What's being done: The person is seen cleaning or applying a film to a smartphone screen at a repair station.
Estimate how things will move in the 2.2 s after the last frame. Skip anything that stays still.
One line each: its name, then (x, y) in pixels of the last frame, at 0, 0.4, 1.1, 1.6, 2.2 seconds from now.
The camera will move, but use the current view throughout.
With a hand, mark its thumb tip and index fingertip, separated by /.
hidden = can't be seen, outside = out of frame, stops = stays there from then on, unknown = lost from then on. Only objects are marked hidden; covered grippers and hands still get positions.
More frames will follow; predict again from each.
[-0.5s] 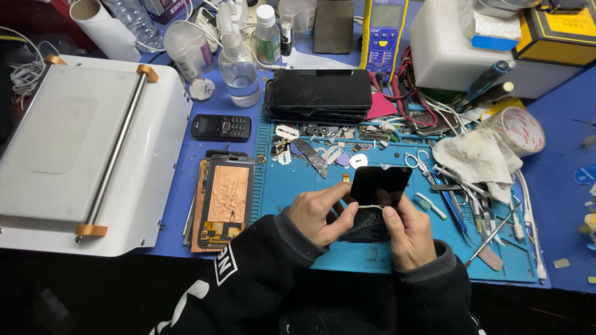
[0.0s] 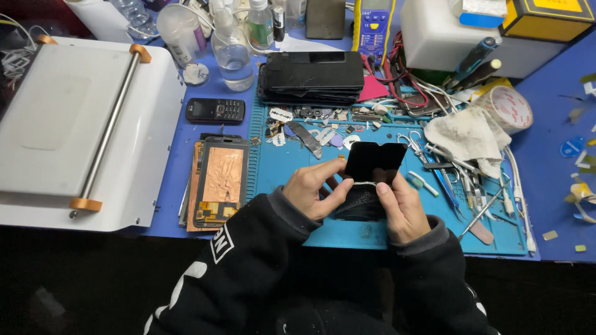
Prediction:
black cracked smartphone screen panel: (369, 180) (369, 183) (373, 175) (372, 170) (372, 168)
left hand: (349, 182)/(355, 174) (351, 184)/(353, 178) (348, 182)/(353, 170) (349, 177)/(353, 159) (347, 177)/(353, 152)
right hand: (381, 184)/(367, 177) (386, 183)/(384, 180) (389, 190)/(380, 173) (388, 182)/(382, 166) (392, 181)/(391, 169)

